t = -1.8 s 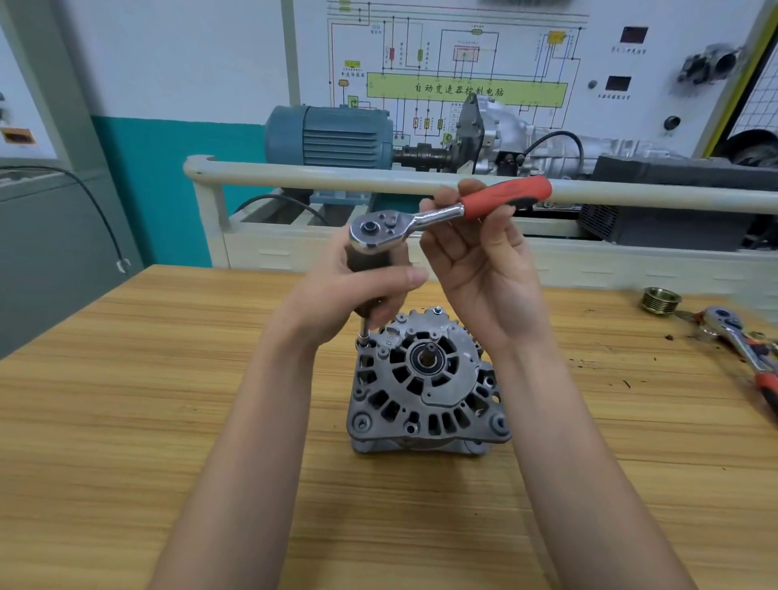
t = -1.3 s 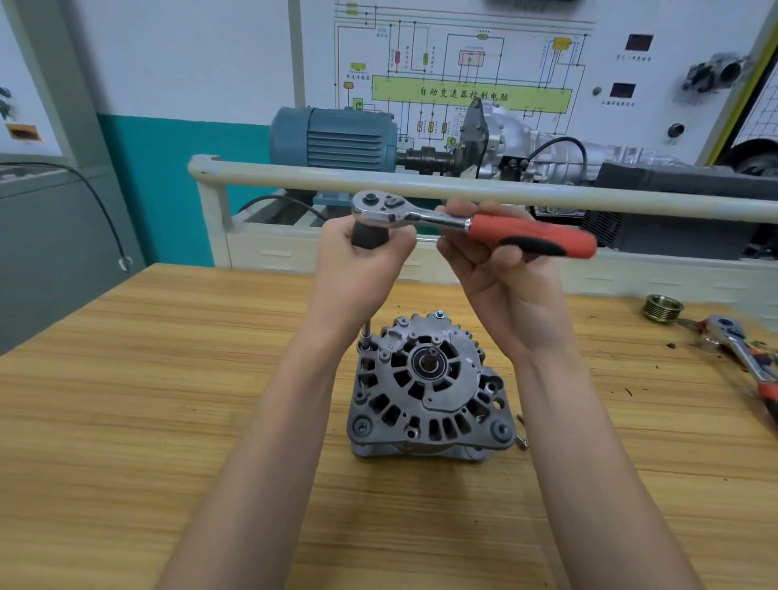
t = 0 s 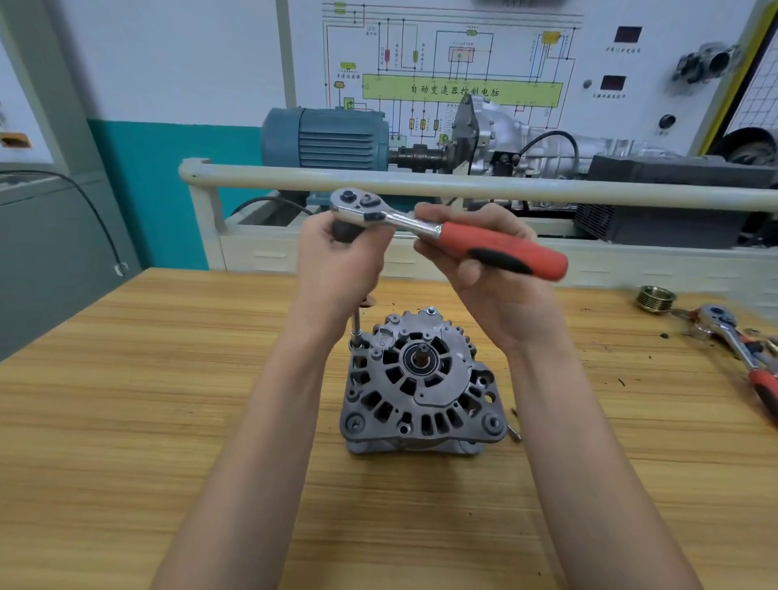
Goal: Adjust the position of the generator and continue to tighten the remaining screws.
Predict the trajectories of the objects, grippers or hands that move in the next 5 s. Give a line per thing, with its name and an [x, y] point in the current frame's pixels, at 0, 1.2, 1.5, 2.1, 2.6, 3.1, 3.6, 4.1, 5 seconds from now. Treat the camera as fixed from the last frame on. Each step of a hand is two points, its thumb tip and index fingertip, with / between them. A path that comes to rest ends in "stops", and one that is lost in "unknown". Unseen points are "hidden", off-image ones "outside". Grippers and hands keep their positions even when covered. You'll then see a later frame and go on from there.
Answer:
red-handled ratchet wrench with black socket driver: [421, 228] [431, 210] [426, 231] [422, 229] [431, 212] [429, 211] [429, 233] [439, 211] [426, 232]
left hand: [389, 223]/[371, 247] [425, 261]/[378, 281] [399, 233]/[380, 252] [390, 217]/[373, 245] [413, 249]/[379, 272] [418, 260]/[385, 276] [390, 225]/[376, 251] [414, 240]/[386, 268] [393, 228]/[382, 250]
right hand: [460, 247]/[449, 205] [471, 205]/[438, 188] [460, 252]/[455, 212] [460, 252]/[446, 207] [471, 209]/[435, 193] [469, 210]/[434, 197] [464, 242]/[456, 211] [479, 210]/[442, 193] [463, 248]/[453, 213]

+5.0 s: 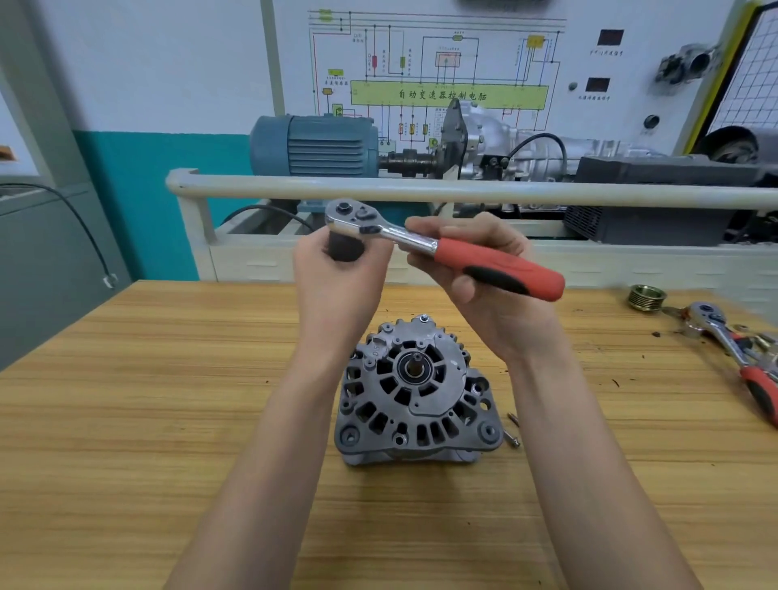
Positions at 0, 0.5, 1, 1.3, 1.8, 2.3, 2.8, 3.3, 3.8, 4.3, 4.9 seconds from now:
red-handled ratchet wrench with black socket driver: [416, 242] [427, 223] [431, 214] [422, 223] [418, 221] [423, 226] [423, 240] [430, 221] [424, 220] [420, 232] [427, 231]
left hand: [383, 237]/[372, 260] [419, 264]/[381, 293] [409, 260]/[383, 277] [395, 262]/[368, 286] [406, 280]/[369, 299] [392, 243]/[369, 267] [390, 233]/[372, 258] [406, 245]/[367, 275] [406, 268]/[375, 290] [388, 232]/[365, 260] [388, 230]/[371, 265]
right hand: [452, 259]/[442, 223] [467, 214]/[426, 201] [469, 215]/[434, 201] [465, 221]/[433, 201] [453, 218]/[424, 186] [464, 235]/[445, 199] [456, 249]/[451, 201] [461, 213]/[443, 182] [454, 214]/[428, 181] [459, 237]/[452, 196] [473, 234]/[461, 194]

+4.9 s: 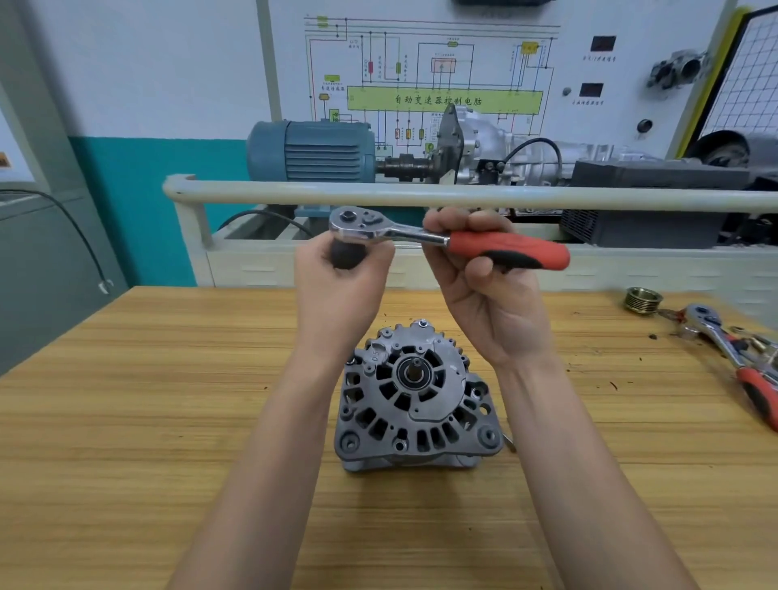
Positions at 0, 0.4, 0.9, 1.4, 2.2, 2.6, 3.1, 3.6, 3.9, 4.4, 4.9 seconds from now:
red-handled ratchet wrench with black socket driver: [427, 237] [421, 230] [430, 228] [413, 248] [416, 243] [419, 228] [419, 224] [416, 235] [418, 225] [423, 223] [407, 234]
left hand: [388, 237]/[371, 272] [410, 282]/[380, 306] [402, 252]/[372, 278] [375, 241]/[360, 270] [383, 241]/[362, 271] [405, 259]/[371, 284] [405, 271]/[376, 292] [388, 244]/[368, 272] [408, 268]/[368, 292] [405, 270]/[377, 289] [374, 240]/[350, 274]
right hand: [473, 241]/[460, 201] [452, 220]/[422, 191] [473, 231]/[445, 197] [460, 281]/[453, 234] [468, 268]/[458, 222] [470, 223]/[441, 195] [465, 217]/[431, 193] [478, 255]/[460, 214] [467, 218]/[438, 196] [474, 219]/[445, 197] [468, 256]/[452, 212]

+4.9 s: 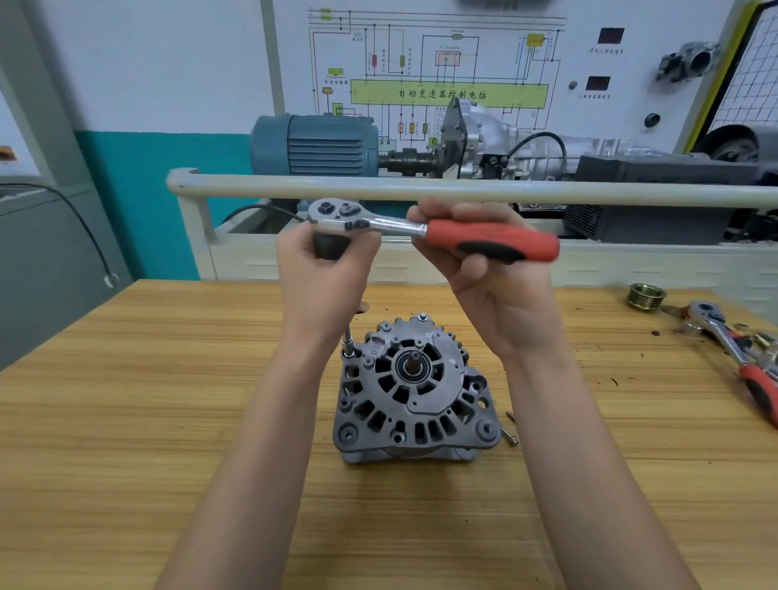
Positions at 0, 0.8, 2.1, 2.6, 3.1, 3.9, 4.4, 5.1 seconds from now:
red-handled ratchet wrench with black socket driver: [404, 226] [421, 213] [419, 216] [399, 224] [392, 224] [397, 224] [385, 228] [391, 232]
left hand: [372, 233]/[348, 267] [404, 261]/[377, 284] [406, 268]/[377, 285] [375, 234]/[354, 259] [366, 234]/[347, 254] [375, 235]/[353, 257] [366, 226]/[346, 251] [370, 230]/[352, 255]
right hand: [463, 248]/[448, 204] [477, 208]/[442, 184] [472, 208]/[436, 183] [462, 240]/[439, 199] [455, 244]/[436, 199] [463, 241]/[436, 198] [446, 253]/[433, 201] [452, 253]/[438, 203]

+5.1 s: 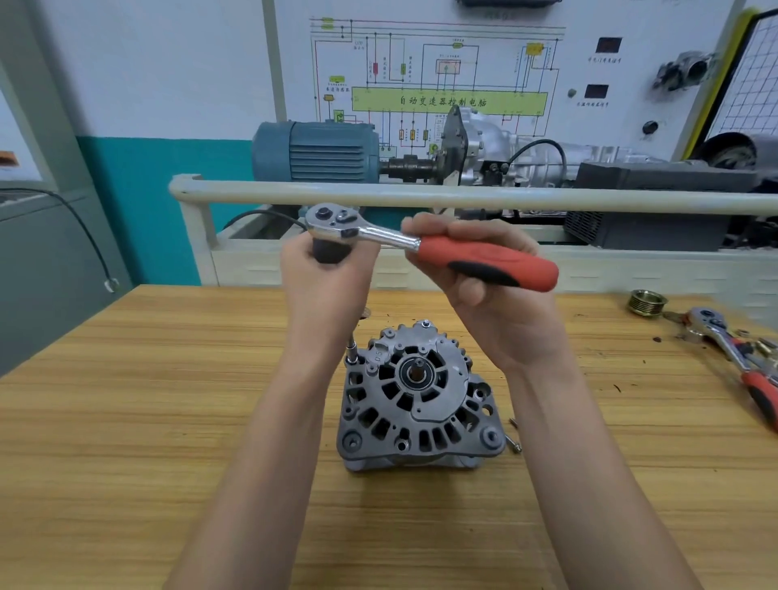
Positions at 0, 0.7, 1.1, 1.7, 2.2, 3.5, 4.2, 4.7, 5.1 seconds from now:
red-handled ratchet wrench with black socket driver: [397, 240] [415, 239] [420, 217] [404, 222] [403, 232] [424, 222] [410, 236] [398, 256] [419, 219]
left hand: [375, 238]/[358, 263] [397, 249]/[376, 270] [390, 233]/[370, 264] [378, 233]/[360, 269] [383, 245]/[358, 271] [386, 251]/[372, 274] [384, 264]/[363, 284] [374, 254]/[351, 281] [411, 287]/[368, 308]
right hand: [461, 262]/[446, 212] [487, 245]/[460, 201] [489, 215]/[452, 179] [468, 225]/[435, 190] [471, 242]/[439, 200] [480, 218]/[456, 188] [478, 240]/[462, 206] [458, 264]/[459, 233] [468, 210]/[435, 191]

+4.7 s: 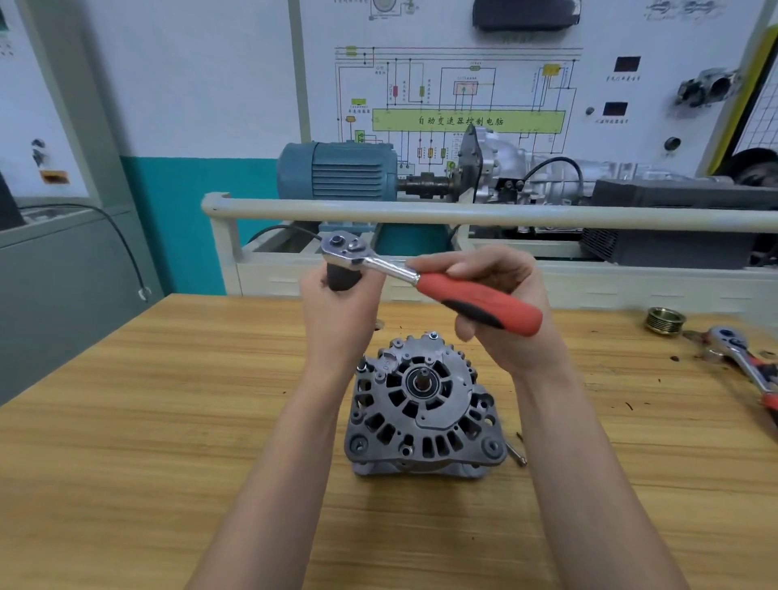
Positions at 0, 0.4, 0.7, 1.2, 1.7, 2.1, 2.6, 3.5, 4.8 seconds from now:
red-handled ratchet wrench with black socket driver: [401, 271] [421, 238] [411, 259] [406, 250] [418, 238] [416, 237] [409, 255] [416, 236] [408, 249]
left hand: [383, 269]/[360, 294] [414, 300]/[374, 318] [389, 273]/[371, 295] [385, 257]/[366, 287] [404, 274]/[373, 295] [405, 277]/[373, 301] [389, 261]/[369, 285] [403, 270]/[371, 297] [383, 263]/[364, 287]
right hand: [453, 280]/[453, 252] [467, 230]/[436, 213] [461, 268]/[461, 244] [464, 265]/[449, 231] [472, 234]/[443, 214] [476, 234]/[447, 215] [479, 264]/[467, 231] [478, 231]/[450, 212] [486, 274]/[463, 231]

